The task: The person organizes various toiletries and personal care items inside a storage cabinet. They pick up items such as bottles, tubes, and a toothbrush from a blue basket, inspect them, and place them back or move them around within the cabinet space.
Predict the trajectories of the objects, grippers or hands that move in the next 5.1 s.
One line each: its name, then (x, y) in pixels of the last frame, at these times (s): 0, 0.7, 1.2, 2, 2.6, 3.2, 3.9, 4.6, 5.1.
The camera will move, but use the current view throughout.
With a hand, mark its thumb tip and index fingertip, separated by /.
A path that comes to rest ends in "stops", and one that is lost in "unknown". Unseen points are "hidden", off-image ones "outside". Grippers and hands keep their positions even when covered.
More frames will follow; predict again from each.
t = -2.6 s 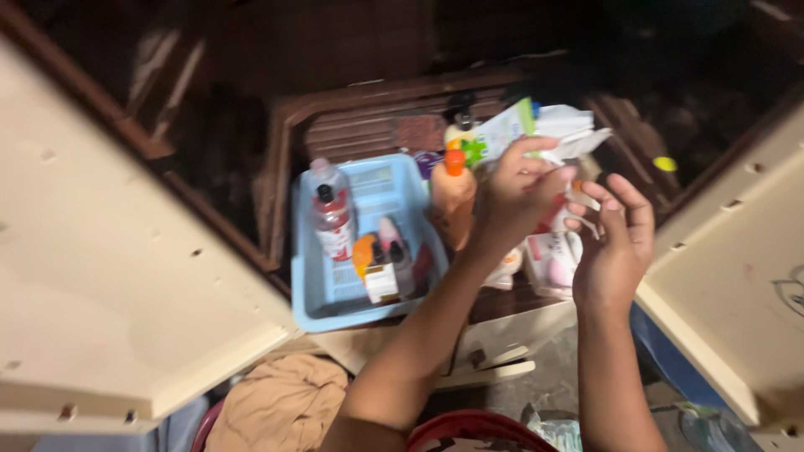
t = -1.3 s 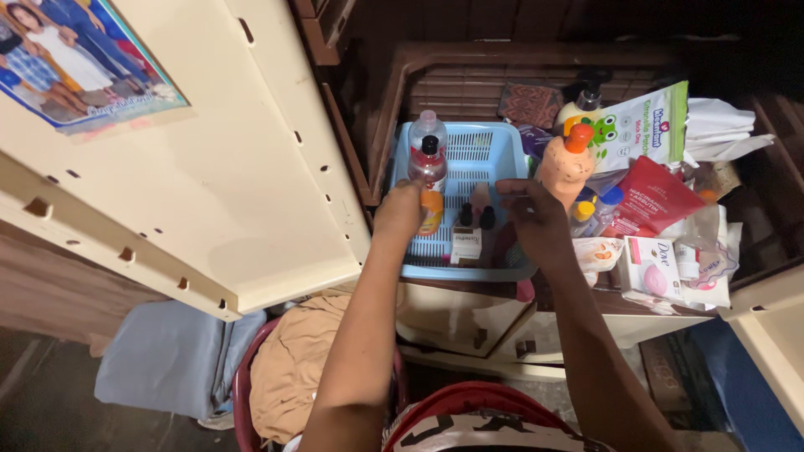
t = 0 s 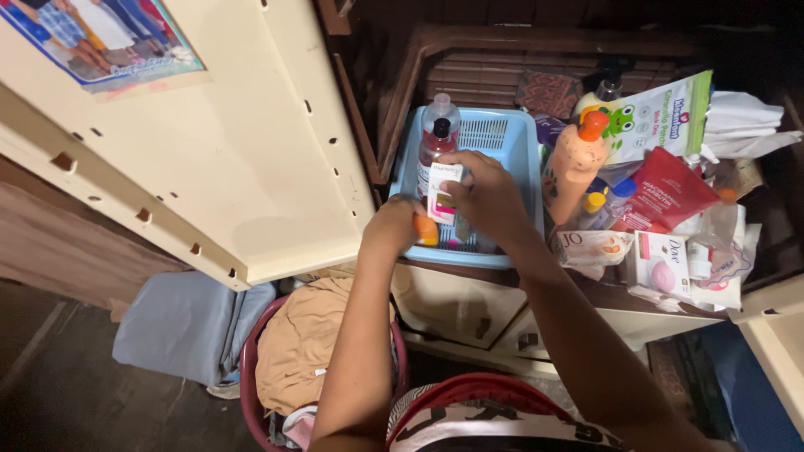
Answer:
small black-capped bottle with pink label: (462, 229) (468, 209) (468, 212) (466, 207) (466, 207) (466, 207) (466, 207) (466, 207) hidden
left hand: (412, 230)/(423, 216) (473, 206)/(471, 173) (469, 202)/(470, 192) (489, 240)/(479, 242) (498, 254)/(501, 255) (503, 257)/(520, 256) outside outside (549, 151)/(541, 132)
right hand: (445, 189)/(445, 163) (500, 182)/(489, 164) (494, 203)/(493, 188) (499, 237)/(489, 237) (501, 230)/(491, 226) (552, 224)/(550, 211) outside outside (666, 207)/(664, 202)

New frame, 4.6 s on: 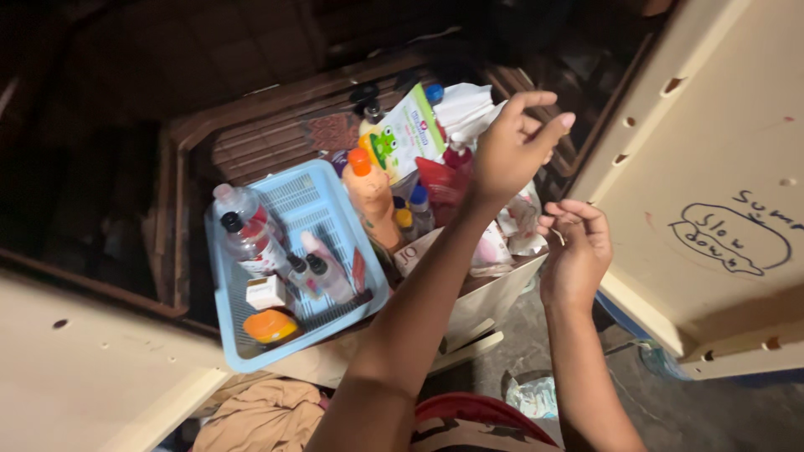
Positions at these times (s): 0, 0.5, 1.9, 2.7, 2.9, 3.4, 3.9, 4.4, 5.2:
small orange container: (269, 326) (269, 326) (269, 326) (269, 326) (269, 326) (269, 326) (263, 309) (255, 291) (271, 297)
small white cosmetic box: (265, 293) (265, 293) (265, 293) (265, 293) (265, 293) (293, 269) (298, 307) (255, 334) (266, 336)
small black-capped bottle with pink label: (303, 275) hidden (288, 276) (265, 287) (258, 290) (237, 300) (250, 278) stops
clear spray bottle with black cap: (328, 276) (328, 276) (331, 275) (291, 281) (283, 285) (272, 276) (272, 276) (272, 276) (284, 282)
left hand: (569, 120)/(554, 99) (309, 212)/(297, 197) (273, 279)/(276, 262) (275, 295)/(243, 261) (264, 304)/(227, 249) (251, 310)/(229, 262) (258, 318)/(257, 291) (237, 298)/(240, 270) (257, 275)/(244, 265)
right hand: (565, 217)/(569, 204) (428, 210)/(423, 207) (327, 275)/(306, 257) (287, 277)/(272, 260) (281, 282)/(252, 258) (298, 281)/(281, 230) (306, 316)/(283, 283) (267, 344)/(247, 316) (283, 273)/(280, 252)

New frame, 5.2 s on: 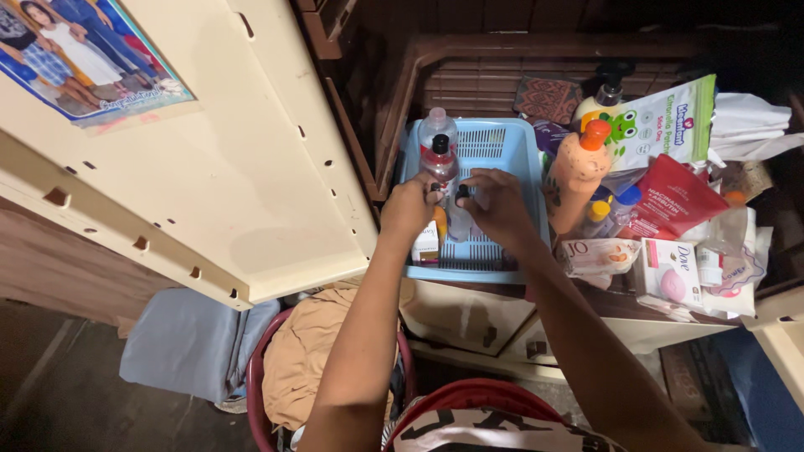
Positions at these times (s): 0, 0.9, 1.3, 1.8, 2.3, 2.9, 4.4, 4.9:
small black-capped bottle with pink label: (436, 191) (472, 227) (457, 242) stops
pink tube with white cap: (485, 194) (485, 194) (485, 194) (485, 194) hidden hidden (501, 146) (490, 150)
left hand: (439, 195)/(433, 182) (471, 215)/(470, 199) (444, 215)/(447, 195) (442, 231)/(448, 219) (451, 222)/(440, 197) (445, 231)/(448, 205) (444, 220)/(442, 214) (437, 212)/(434, 206)
right hand: (460, 205)/(466, 185) (477, 222)/(474, 196) (459, 240)/(460, 218) (486, 207)/(481, 198) (459, 198)/(452, 183) (467, 214)/(455, 203) (515, 143)/(519, 117) (512, 143)/(521, 113)

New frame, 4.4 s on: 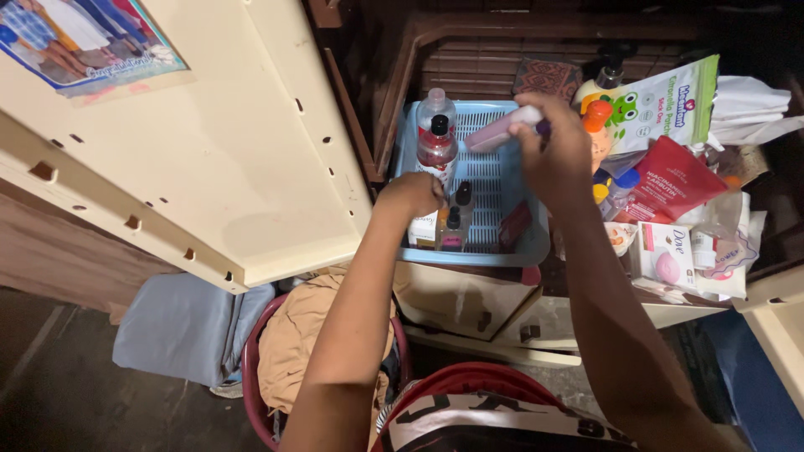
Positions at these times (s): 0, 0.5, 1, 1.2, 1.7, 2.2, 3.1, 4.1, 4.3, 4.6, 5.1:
small orange container: (443, 211) (434, 198) (427, 192) (435, 203) (435, 193) (435, 183) stops
pink tube with white cap: (502, 129) (492, 133) (451, 165) (437, 170) (429, 183) (429, 195) (435, 196) stops
small red sachet: (514, 225) (514, 225) (514, 225) (514, 225) (514, 225) (514, 225) (530, 218) (684, 163) (705, 171) (727, 181) (791, 233)
left hand: (442, 207)/(440, 200) (435, 198)/(432, 192) (436, 197)/(415, 146) (442, 194)/(429, 152) (442, 200)/(420, 167) (436, 207)/(431, 185) (519, 229)/(517, 189) (498, 213)/(487, 194) (502, 219)/(499, 213) (503, 215)/(503, 211) (576, 206)/(566, 195)
right hand: (516, 127)/(522, 99) (514, 126)/(524, 95) (468, 166)/(461, 150) (443, 171)/(437, 162) (445, 181)/(415, 164) (497, 186)/(480, 168) (555, 213)/(548, 194) (619, 199)/(620, 197) (634, 207)/(635, 203) (654, 216)/(652, 214) (734, 258)/(771, 252)

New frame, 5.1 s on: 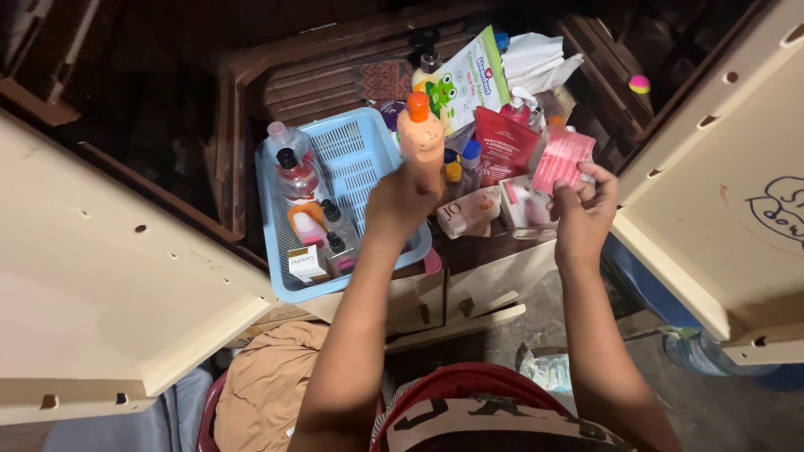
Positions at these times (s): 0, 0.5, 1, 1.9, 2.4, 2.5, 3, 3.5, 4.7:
small red sachet: (563, 161) (585, 176) hidden hidden hidden hidden hidden hidden hidden
white and pink Dove soap box: (525, 203) (525, 203) (525, 203) (550, 199) (566, 187) (565, 193) (550, 176) (508, 195) (368, 185)
left hand: (429, 191)/(419, 184) (576, 154)/(571, 144) (576, 161)/(574, 157) (545, 206)/(537, 190) (560, 156)/(554, 133) (557, 144)/(552, 121) (563, 165)/(538, 130) (501, 160)/(500, 146) (380, 206)/(339, 162)
right hand: (561, 184)/(583, 168) (579, 195)/(595, 184) (566, 162)/(571, 151) (573, 226)/(584, 203) (574, 185)/(597, 149) (574, 176)/(590, 148) (608, 149)/(575, 152) (556, 143)/(534, 145) (408, 183)/(403, 176)

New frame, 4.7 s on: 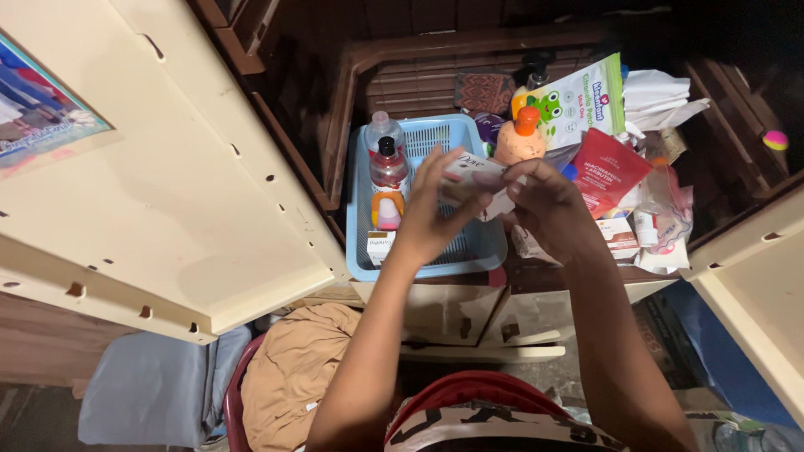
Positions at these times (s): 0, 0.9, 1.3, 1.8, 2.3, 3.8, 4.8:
white and pink Dove soap box: (477, 180) (470, 143) (443, 151) (435, 177) (435, 176) (445, 165) (445, 165)
white JO soap pack: (528, 241) (528, 241) (528, 241) (528, 241) (528, 241) (545, 229) (687, 232)
left hand: (484, 201)/(458, 152) (470, 176)/(437, 123) (420, 184)/(379, 148) (427, 213)/(398, 175) (422, 210)/(396, 172) (551, 256)/(552, 239) (564, 251)/(566, 235)
right hand: (513, 187)/(510, 180) (494, 156)/(502, 144) (453, 152)/(463, 142) (443, 181)/(447, 170) (435, 197)/(428, 179) (563, 228)/(585, 221) (734, 231)/(736, 238)

